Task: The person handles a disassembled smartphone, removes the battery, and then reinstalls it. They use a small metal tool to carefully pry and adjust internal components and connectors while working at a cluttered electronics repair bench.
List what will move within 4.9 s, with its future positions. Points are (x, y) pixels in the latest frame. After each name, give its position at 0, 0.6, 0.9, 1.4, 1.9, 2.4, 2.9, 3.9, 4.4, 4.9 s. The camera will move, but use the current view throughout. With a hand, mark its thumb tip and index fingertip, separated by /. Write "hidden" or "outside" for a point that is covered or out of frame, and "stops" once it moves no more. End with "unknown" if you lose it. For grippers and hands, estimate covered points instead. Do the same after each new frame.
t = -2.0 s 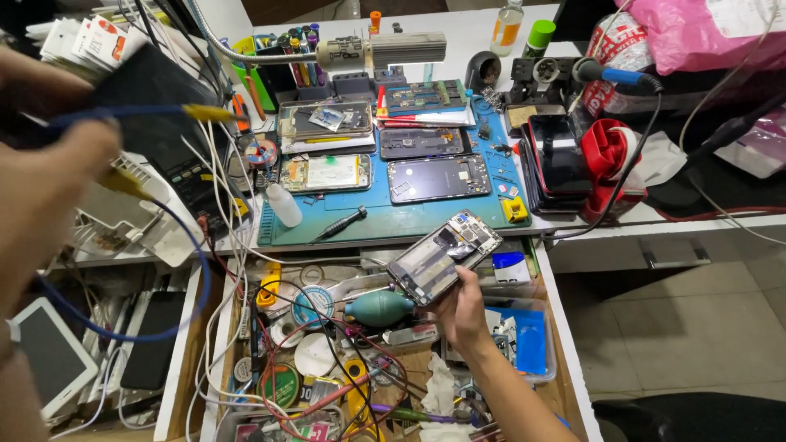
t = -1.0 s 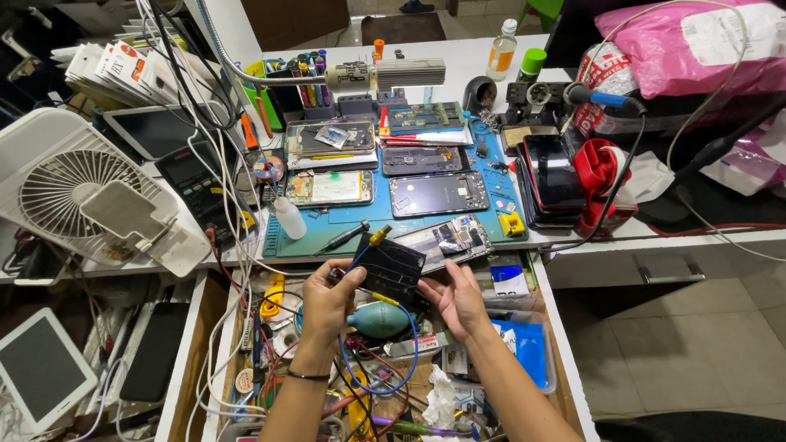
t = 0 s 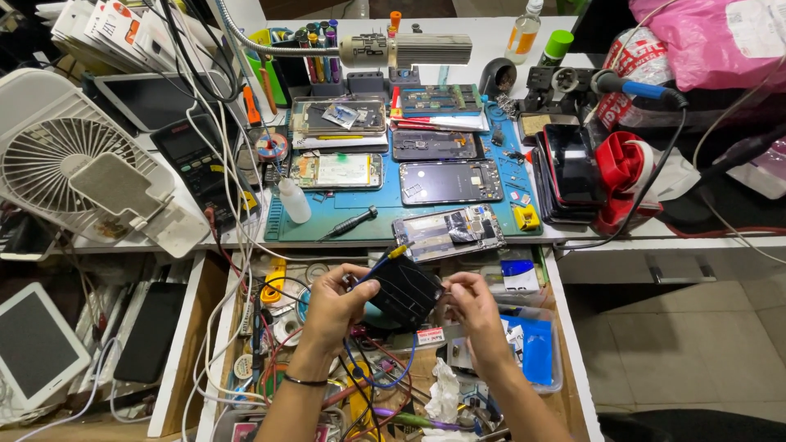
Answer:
black phone battery: (405, 290) (423, 298) (426, 316) (424, 319) (452, 300) (434, 306) (424, 307) (490, 291) (449, 319) (430, 333)
blue lead with yellow clips: (357, 372) (337, 364) (320, 370) (362, 357) (329, 341) (299, 329) stops
left hand: (378, 284)/(371, 282) (340, 270)/(337, 243) (320, 276)/(323, 269) (361, 285)/(375, 286) (333, 306)/(322, 283) (420, 301)/(414, 282) (407, 295)/(395, 279) (387, 345)/(391, 340) (410, 323)/(405, 285) (422, 313)/(425, 292)
right hand: (450, 290)/(446, 282) (434, 308)/(428, 297) (437, 319)/(430, 308) (437, 324)/(429, 312) (462, 311)/(457, 296) (445, 314)/(437, 300) (434, 316)/(428, 302) (471, 299)/(459, 291) (426, 333)/(424, 317) (413, 352)/(415, 337)

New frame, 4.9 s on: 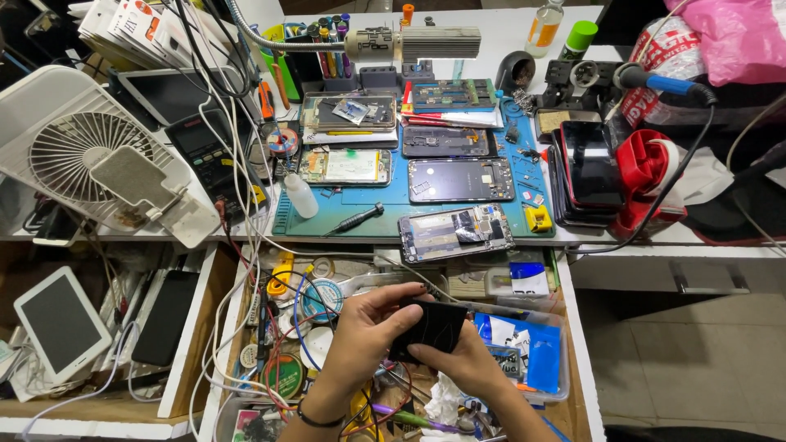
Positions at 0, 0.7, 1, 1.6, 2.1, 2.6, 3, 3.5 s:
black phone battery: (429, 330) (433, 304) (462, 288) (435, 333) (434, 329) (409, 292) (452, 380) (450, 372)
left hand: (419, 309)/(423, 288) (416, 302)/(415, 278) (461, 320)/(465, 302) (445, 301)/(409, 246) (420, 323)/(425, 313) (392, 294)/(396, 288) (462, 346)/(458, 343) (351, 369)/(355, 355)
right hand: (411, 349)/(415, 333) (421, 324)/(447, 282) (466, 326)/(435, 283) (443, 327)/(422, 308) (440, 312)/(420, 318) (484, 292)/(467, 264) (479, 360)/(464, 361) (472, 343)/(434, 336)

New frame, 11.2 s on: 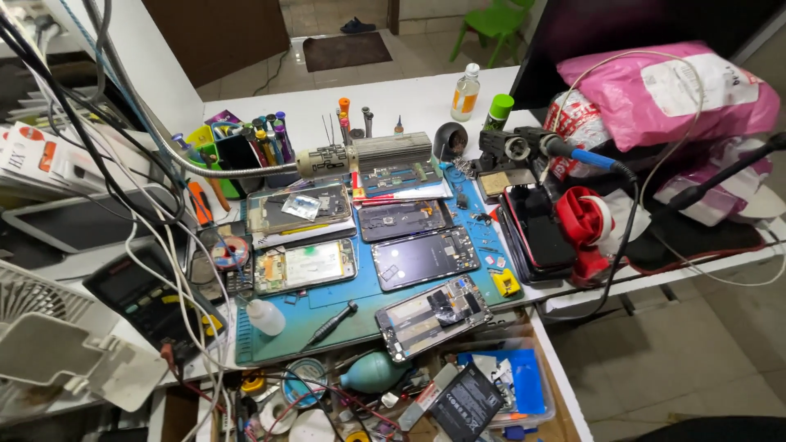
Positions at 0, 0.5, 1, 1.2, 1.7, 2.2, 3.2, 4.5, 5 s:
flat metal pry tool with red label: (426, 397) (426, 397) (426, 397) (426, 397) (451, 428) (451, 420) (442, 407) (284, 342) (294, 335)

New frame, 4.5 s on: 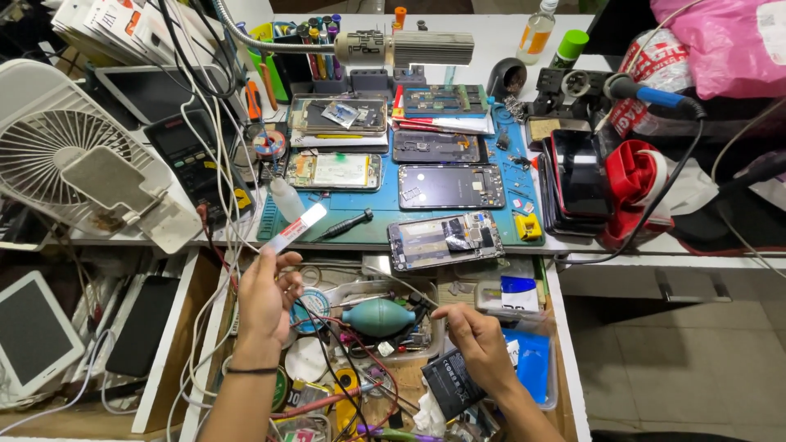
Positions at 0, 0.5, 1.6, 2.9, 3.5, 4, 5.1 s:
black phone battery: (452, 382) (452, 382) (463, 363) (395, 310) (348, 284) (309, 290) (376, 329)
opened smartphone frame: (445, 241) (445, 241) (445, 241) (445, 241) (440, 251) (424, 294) (422, 308)
left hand: (268, 249)/(285, 244) (279, 239)/(293, 261) (484, 429)/(492, 362) (417, 339)/(391, 280) (370, 304)/(337, 261) (284, 300)/(324, 249) (370, 296)/(390, 304)
right hand: (452, 313)/(432, 322) (456, 308)/(438, 316) (519, 291)/(488, 278) (504, 285)/(469, 287) (451, 258)/(437, 286) (443, 297)/(426, 328) (443, 300)/(428, 298)

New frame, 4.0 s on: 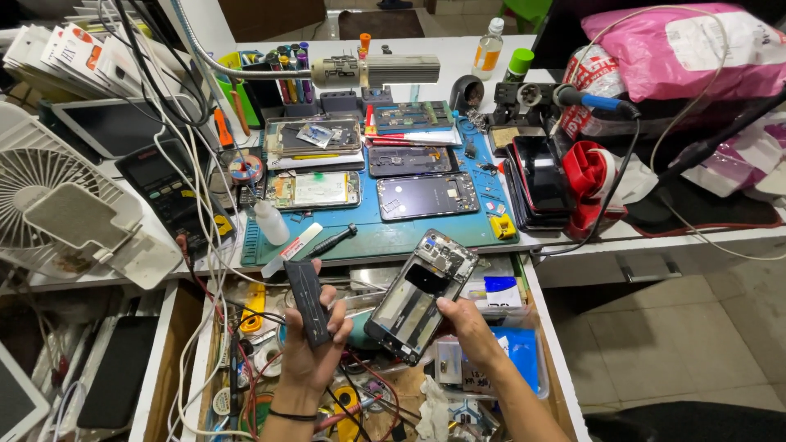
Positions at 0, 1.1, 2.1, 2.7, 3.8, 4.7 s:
black phone battery: (308, 303) (377, 336) (379, 331) (374, 329) (383, 341) (377, 345)
opened smartphone frame: (421, 296) (418, 312) (421, 318) (421, 318) (430, 314) (410, 340)
left hand: (287, 314)/(318, 263) (369, 304)/(388, 311) (367, 304)/(386, 302) (363, 305)/(380, 301) (372, 312)/(388, 300) (366, 315)/(393, 291)
right hand: (437, 298)/(424, 331) (437, 302)/(421, 303) (423, 320)/(423, 290) (424, 321)/(425, 284) (432, 304)/(430, 280) (417, 317)/(400, 299)

